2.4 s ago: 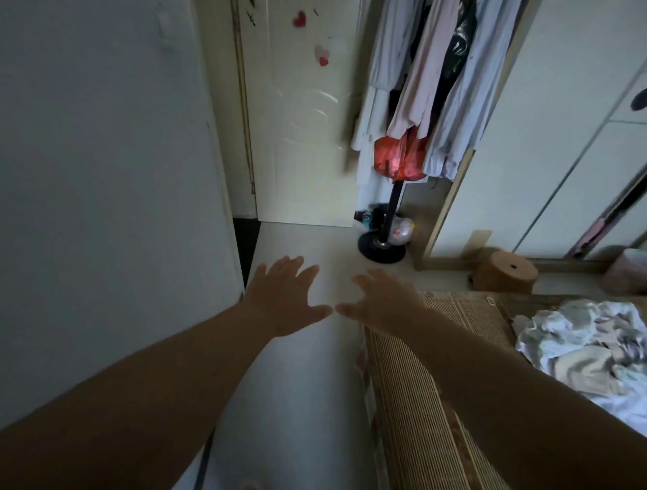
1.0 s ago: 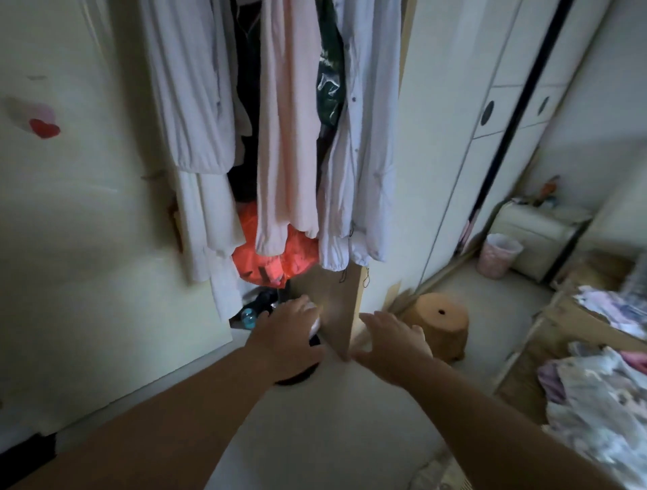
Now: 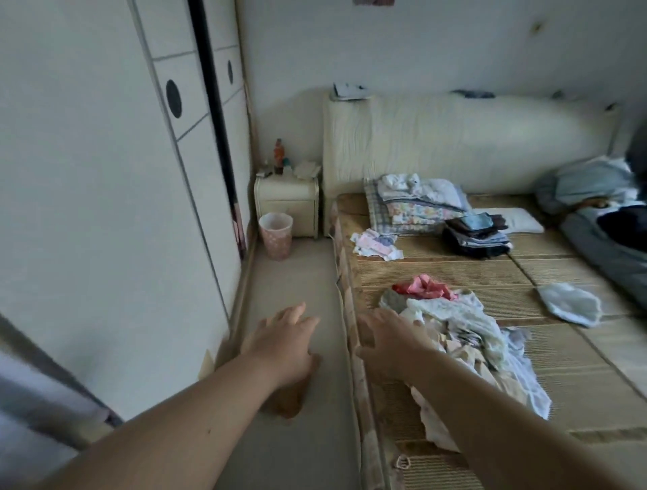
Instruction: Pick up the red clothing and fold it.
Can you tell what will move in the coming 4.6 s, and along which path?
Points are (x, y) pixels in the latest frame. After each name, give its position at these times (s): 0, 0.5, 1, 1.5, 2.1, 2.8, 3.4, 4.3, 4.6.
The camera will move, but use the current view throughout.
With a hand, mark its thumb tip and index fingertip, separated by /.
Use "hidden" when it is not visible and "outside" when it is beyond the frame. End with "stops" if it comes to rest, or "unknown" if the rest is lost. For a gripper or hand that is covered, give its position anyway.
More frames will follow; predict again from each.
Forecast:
red patterned vest: (425, 289) (425, 289) (425, 289) (425, 289) (425, 289) (425, 289) (425, 289) (428, 287) (440, 306)
gray floral trousers: (392, 301) (392, 301) (392, 301) (392, 301) (392, 301) (392, 301) (392, 301) (392, 301) (399, 319)
pile of light-colored laundry: (470, 354) (470, 354) (470, 354) (470, 354) (470, 354) (470, 354) (470, 354) (437, 343) (446, 361)
left hand: (322, 354)/(317, 312) (345, 269)/(354, 248) (409, 249)/(417, 235) (456, 252)/(470, 243) (452, 249)/(476, 244) (452, 305)/(473, 292) (402, 298)/(423, 284) (414, 304)/(438, 297) (425, 332)/(453, 328)
right hand: (358, 348)/(360, 319) (375, 281)/(388, 264) (429, 263)/(444, 254) (468, 259)/(486, 253) (457, 258)/(486, 260) (453, 298)/(478, 294) (404, 294)/(426, 288) (414, 324)/(442, 318) (432, 347)/(457, 341)

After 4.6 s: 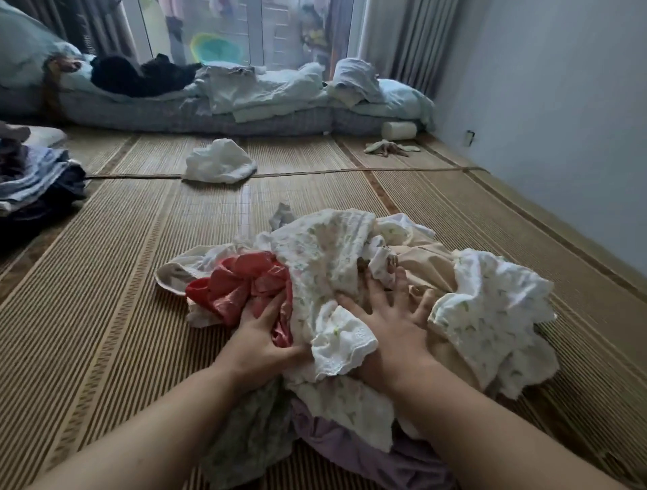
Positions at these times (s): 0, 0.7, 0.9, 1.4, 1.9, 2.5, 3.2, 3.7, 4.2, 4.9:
red patterned vest: (245, 288) (414, 268) (424, 268) (418, 293) (404, 289) (301, 476) outside (250, 418) (195, 384) (173, 443)
white printed trousers: (192, 269) (334, 273) (349, 271) (336, 283) stops
gray floral trousers: (251, 434) (444, 382) (461, 381) (442, 370) stops
pile of light-colored laundry: (389, 318) (543, 286) (576, 288) (590, 313) stops
left hand: (317, 349)/(296, 285) (509, 319)/(462, 262) (524, 320)/(466, 268) (431, 373)/(410, 299) (293, 435)/(292, 371) (321, 317)/(318, 350) (258, 332)/(214, 345) outside outside outside
right hand: (333, 346)/(334, 284) (507, 313)/(524, 256) (526, 331)/(570, 261) (447, 384)/(471, 312) (432, 307)/(421, 307) (316, 243)/(322, 267) (215, 339)/(201, 346) (411, 194)/(403, 205) (439, 106)/(416, 150) (413, 47)/outside

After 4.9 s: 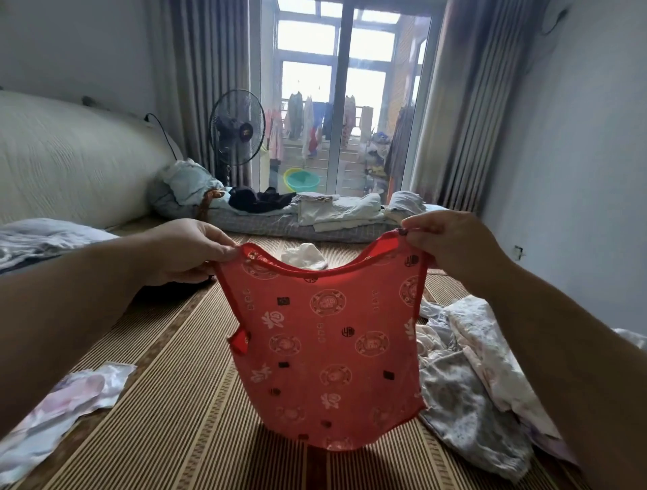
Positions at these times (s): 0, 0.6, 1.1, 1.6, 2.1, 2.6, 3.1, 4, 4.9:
red patterned vest: (326, 346) (319, 348) (301, 322) (290, 299) (289, 443) (286, 445) (278, 435) (278, 403) (290, 412)
left hand: (244, 259)/(242, 260) (229, 238)/(237, 242) (250, 219)/(239, 225) (245, 256)/(245, 258) (192, 462)/(205, 464) (229, 395)/(232, 391) (225, 433)/(229, 397) (227, 465)/(246, 416) (260, 374)/(263, 390)
right hand: (404, 237)/(399, 223) (405, 228)/(399, 229) (365, 235)/(362, 234) (360, 283)/(352, 284) (378, 432)/(374, 431) (340, 380)/(343, 373) (290, 435)/(321, 403) outside/(247, 454) (341, 370)/(332, 379)

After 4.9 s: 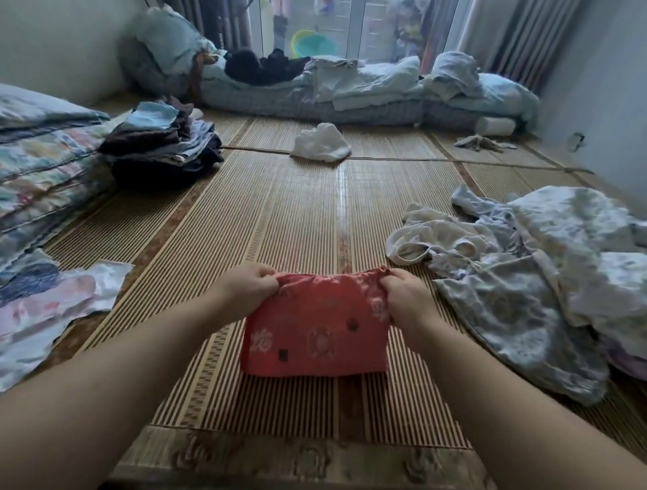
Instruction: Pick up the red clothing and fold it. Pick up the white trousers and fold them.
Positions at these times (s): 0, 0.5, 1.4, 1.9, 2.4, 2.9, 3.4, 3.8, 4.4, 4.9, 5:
red patterned vest: (317, 325) (316, 311) (228, 243) (231, 248) stops
white printed trousers: (437, 238) (437, 238) (437, 238) (437, 238) (437, 238) (394, 251) (344, 220) (246, 258) (317, 215) (392, 188) (395, 205)
left hand: (278, 282)/(283, 300) (315, 337)/(317, 293) (229, 260)/(219, 228) (382, 303)/(389, 254) (409, 261)/(396, 263) (388, 223)/(381, 220) (291, 27)/(279, 36) (312, 17)/(290, 27) (209, 6)/outside outside outside
right hand: (380, 279)/(369, 288) (321, 322)/(324, 285) (227, 253)/(234, 223) (400, 296)/(413, 257) (422, 311)/(433, 282) (428, 260)/(423, 269) (547, 32)/(521, 51) (279, 123)/(290, 142) (459, 14)/(525, 48) outside outside

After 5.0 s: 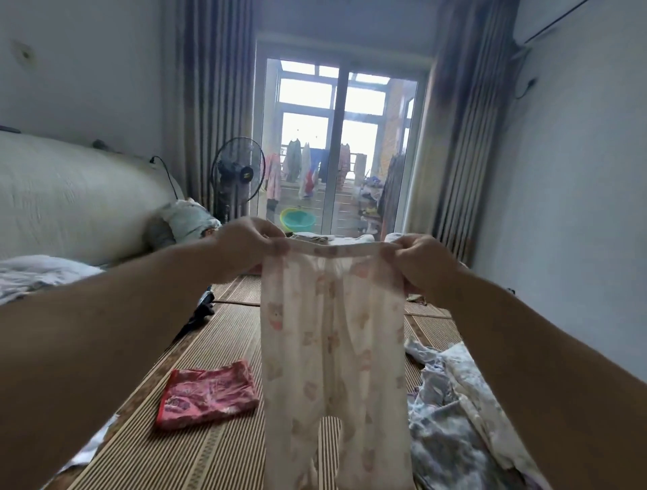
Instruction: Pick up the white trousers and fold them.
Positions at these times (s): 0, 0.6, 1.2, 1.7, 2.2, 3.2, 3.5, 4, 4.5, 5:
white printed trousers: (336, 359) (333, 386) (332, 384) (325, 363) (340, 310) (337, 485) (332, 481) outside (341, 488) (343, 482)
left hand: (288, 249)/(286, 250) (336, 275)/(338, 268) (335, 288)/(330, 287) (326, 253)/(326, 263) (337, 257)/(336, 258) (329, 486)/(330, 433) outside outside (317, 468)/(295, 448) (318, 484)/(323, 432)
right hand: (379, 253)/(380, 259) (354, 277)/(343, 269) (355, 271)/(341, 256) (363, 269)/(353, 264) (365, 272)/(359, 265) (367, 488)/(360, 453) outside outside (359, 473)/(374, 481) (372, 475)/(350, 451)

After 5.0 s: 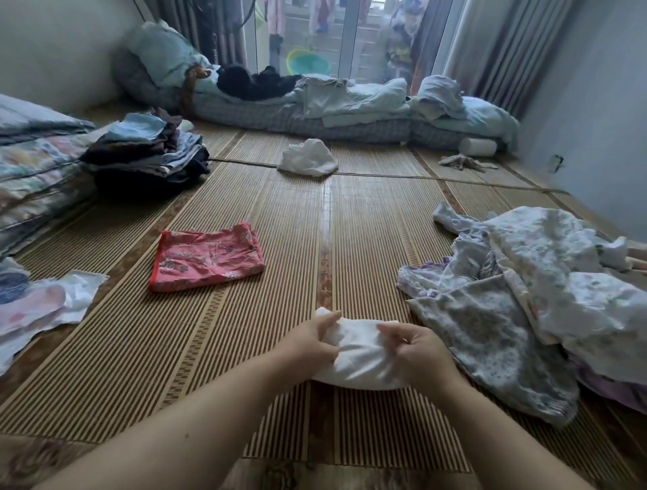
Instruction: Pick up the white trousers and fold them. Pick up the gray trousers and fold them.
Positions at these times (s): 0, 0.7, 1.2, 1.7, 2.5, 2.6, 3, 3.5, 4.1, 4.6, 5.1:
white printed trousers: (361, 354) (203, 250) (211, 253) stops
gray floral trousers: (495, 343) (495, 343) (495, 343) (495, 343) (490, 313) (501, 305) (568, 233) (599, 203) (515, 334) (631, 288) outside
left hand: (333, 355)/(339, 304) (187, 260)/(177, 232) (238, 282)/(230, 237) (430, 360)/(444, 311) (478, 283)/(461, 284) (485, 264)/(465, 266) (471, 91)/(462, 110) (541, 297)/(515, 268) (611, 216)/(622, 227) (601, 260)/(613, 244) outside
right hand: (394, 347)/(371, 324) (229, 239)/(228, 235) (243, 270)/(257, 226) (445, 355)/(463, 315) (557, 358)/(546, 347) (585, 340)/(574, 340) outside outside (577, 286)/(589, 208) outside outside

